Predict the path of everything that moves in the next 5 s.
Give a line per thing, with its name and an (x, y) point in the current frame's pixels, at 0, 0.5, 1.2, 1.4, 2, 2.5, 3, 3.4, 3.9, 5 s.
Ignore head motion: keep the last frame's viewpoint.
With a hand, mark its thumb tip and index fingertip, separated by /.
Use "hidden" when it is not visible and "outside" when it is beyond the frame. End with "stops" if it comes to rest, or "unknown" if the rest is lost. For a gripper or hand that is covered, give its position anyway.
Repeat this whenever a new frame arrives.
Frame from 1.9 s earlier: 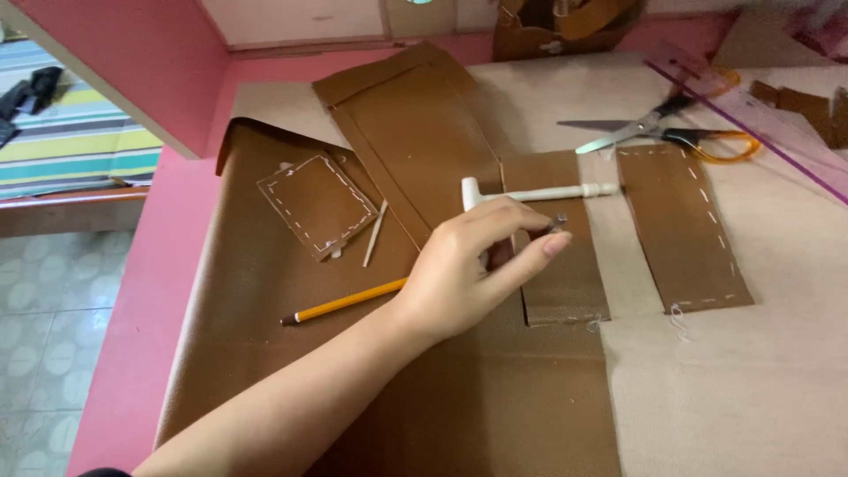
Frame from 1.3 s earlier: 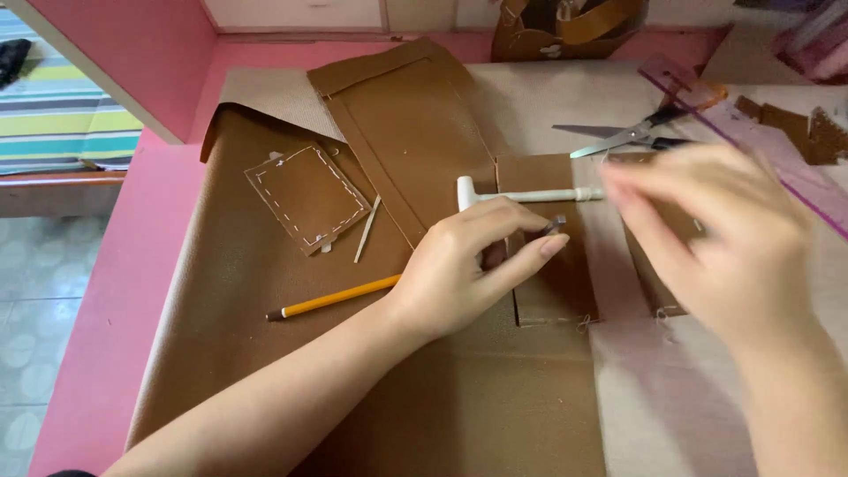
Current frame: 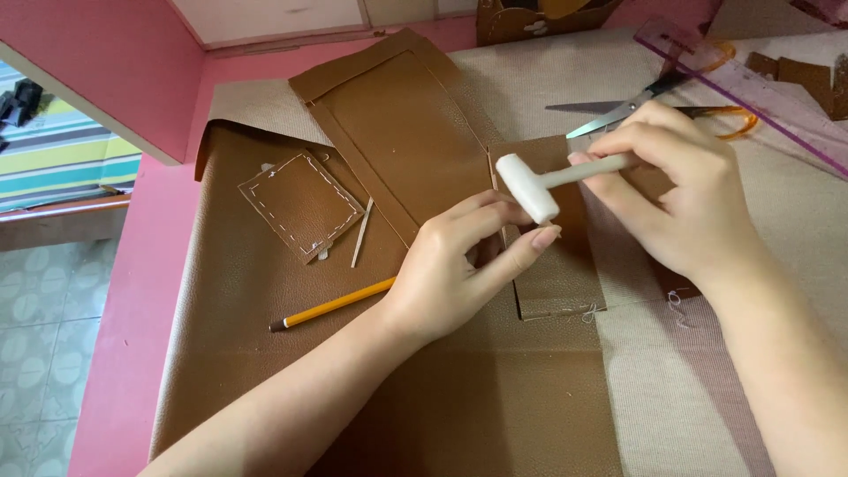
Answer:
small white mallet: (556, 178) (599, 222) (646, 189) (647, 178) (621, 174) (673, 141) (606, 189) (693, 145) (601, 193) (629, 206)
left hand: (544, 244)/(541, 230) (543, 242)/(542, 236) (547, 243)/(543, 237) (546, 244)/(542, 239) (544, 245)/(545, 239) (545, 245)/(548, 241) (548, 245)/(543, 243) (546, 245)/(543, 242) (544, 245)/(540, 242) (546, 244)/(535, 246)
right hand: (588, 167)/(580, 156) (583, 172)/(591, 181) (576, 179)/(644, 215) (586, 176)/(655, 217) (577, 205)/(647, 229) (583, 200)/(647, 224) (599, 204)/(670, 221) (589, 208)/(616, 217) (602, 192)/(620, 218) (631, 149)/(664, 208)

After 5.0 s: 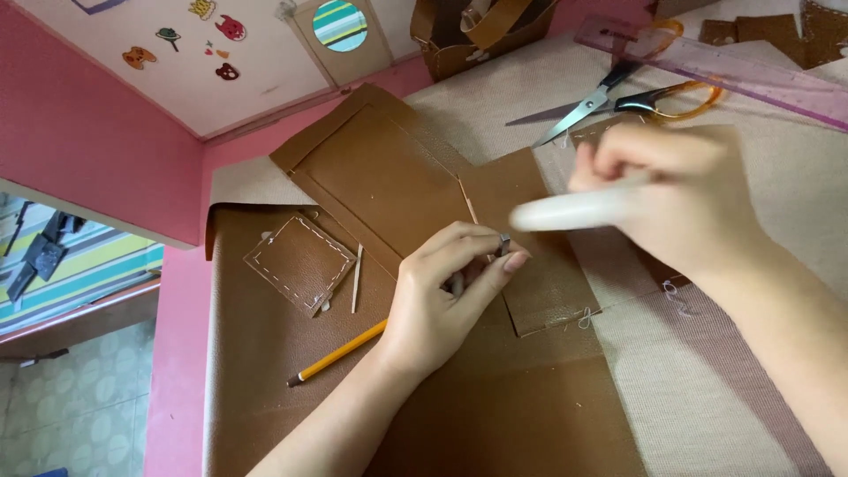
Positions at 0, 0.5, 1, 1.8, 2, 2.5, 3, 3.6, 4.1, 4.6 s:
small white mallet: (590, 207) (557, 208) (574, 186) (577, 98) (565, 108) (557, 111) (541, 124) (575, 112) (558, 165) (576, 146)
metal leather punch: (501, 246) (498, 250) (504, 256) (492, 231) (492, 234) (498, 239) (500, 240) (501, 234) (507, 241) (505, 243)
left hand: (516, 260)/(508, 263) (514, 262)/(509, 262) (513, 270)/(506, 264) (504, 243)/(478, 271) (504, 244)/(475, 275) (510, 246)/(485, 277) (510, 244)/(488, 277) (516, 240)/(489, 281) (519, 246)/(488, 286) (518, 246)/(487, 285)
right hand: (583, 150)/(625, 201) (578, 157)/(611, 199) (570, 158)/(610, 195) (586, 128)/(600, 151) (577, 134)/(594, 152) (571, 137)/(585, 157) (563, 151)/(569, 168) (619, 136)/(584, 134) (618, 182)/(594, 169) (618, 182)/(590, 159)

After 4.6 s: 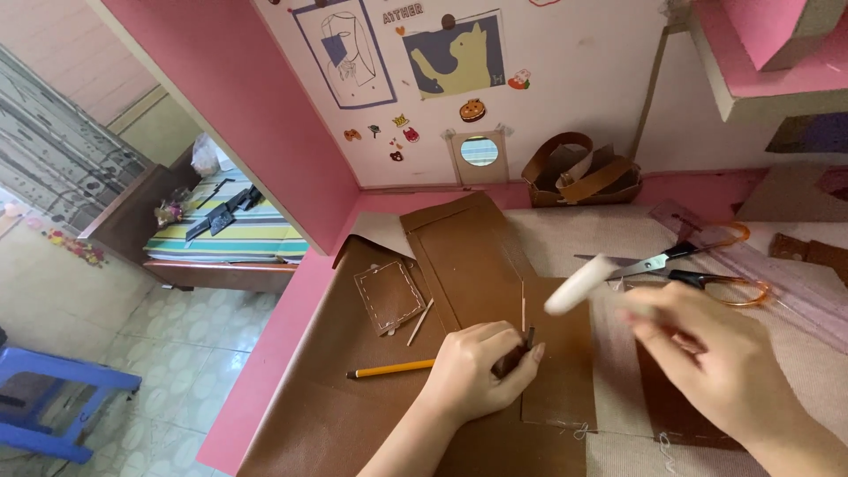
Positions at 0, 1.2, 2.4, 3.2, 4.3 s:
small white mallet: (603, 291) (578, 285) (549, 357) (525, 359) (573, 308)
metal leather punch: (529, 341) (523, 328) (520, 316) (519, 317) (520, 338)
left hand: (538, 347)/(504, 365) (532, 341)/(523, 342) (526, 334)/(517, 339) (524, 335)/(507, 344) (531, 345)/(521, 347)
right hand: (628, 331)/(611, 305) (614, 331)/(602, 318) (575, 401)/(561, 411) (588, 403)/(556, 388) (633, 300)/(632, 341)

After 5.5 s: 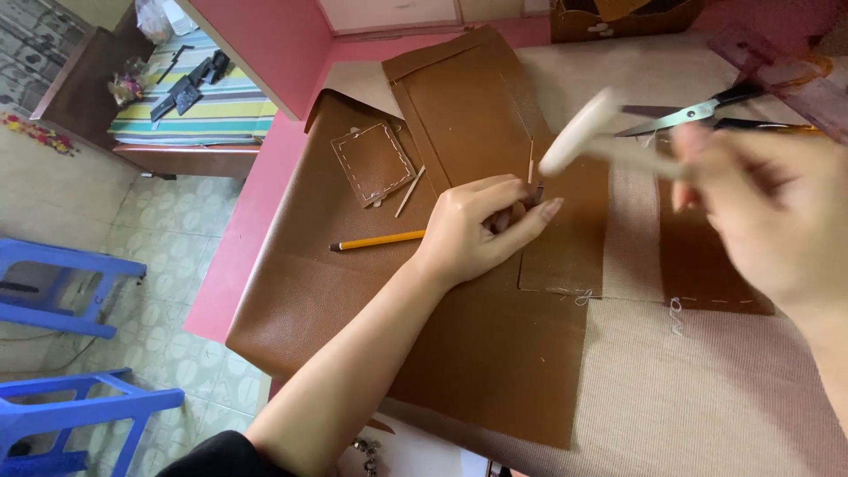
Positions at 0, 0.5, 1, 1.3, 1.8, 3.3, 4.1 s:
small white mallet: (612, 150) (585, 167) (618, 138) (583, 175) (591, 166) (569, 185) (563, 194)
right hand: (682, 130)/(677, 210) (670, 142)/(673, 220) (685, 140)/(681, 217) (671, 148)/(688, 232) (691, 142)/(701, 221) (649, 168)/(688, 238) (640, 177)/(673, 234)

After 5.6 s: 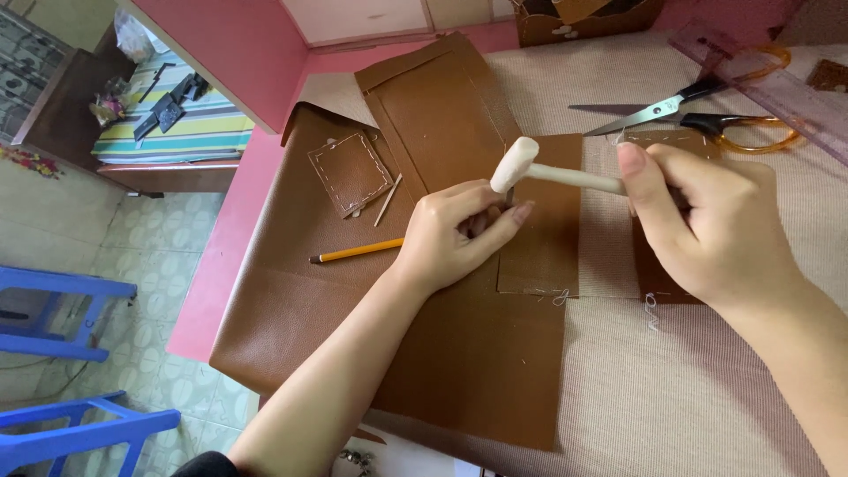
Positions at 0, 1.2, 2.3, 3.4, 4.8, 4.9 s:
small white mallet: (549, 174) (543, 180) (556, 163) (565, 165) (560, 171) (570, 166)
left hand: (524, 213)/(504, 223) (526, 220)/(516, 229) (525, 214)/(507, 243) stops
right hand: (629, 159)/(664, 221) (604, 172)/(630, 239) (591, 184)/(618, 224) (617, 183)/(632, 187) (604, 197)/(634, 207) (605, 194)/(640, 209)

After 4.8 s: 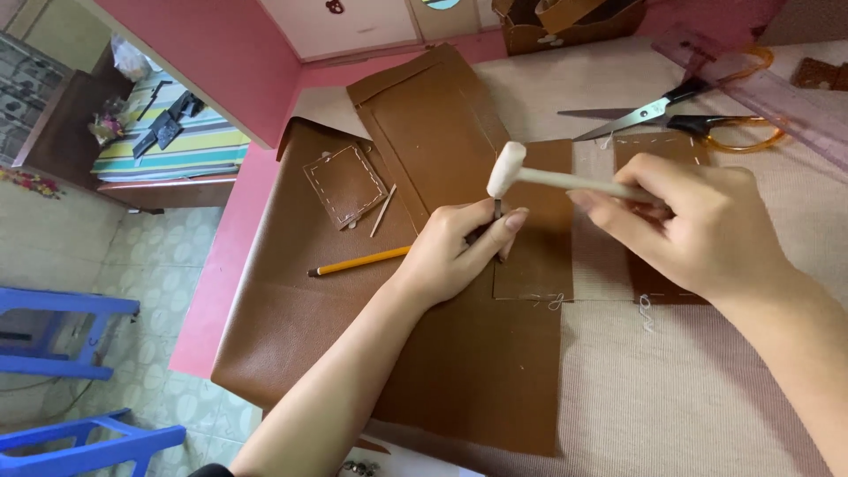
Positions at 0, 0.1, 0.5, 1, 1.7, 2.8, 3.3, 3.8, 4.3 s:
small white mallet: (546, 178) (555, 172) (544, 179) (544, 179) (552, 180) (588, 162) (611, 146) (599, 163) (573, 136)
right hand: (590, 201)/(620, 210) (590, 199)/(626, 212) (583, 200)/(615, 207) (588, 193)/(617, 203) (592, 186)/(626, 213) (598, 187)/(640, 222) (598, 186)/(650, 223) (605, 182)/(655, 223) (574, 188)/(647, 221)

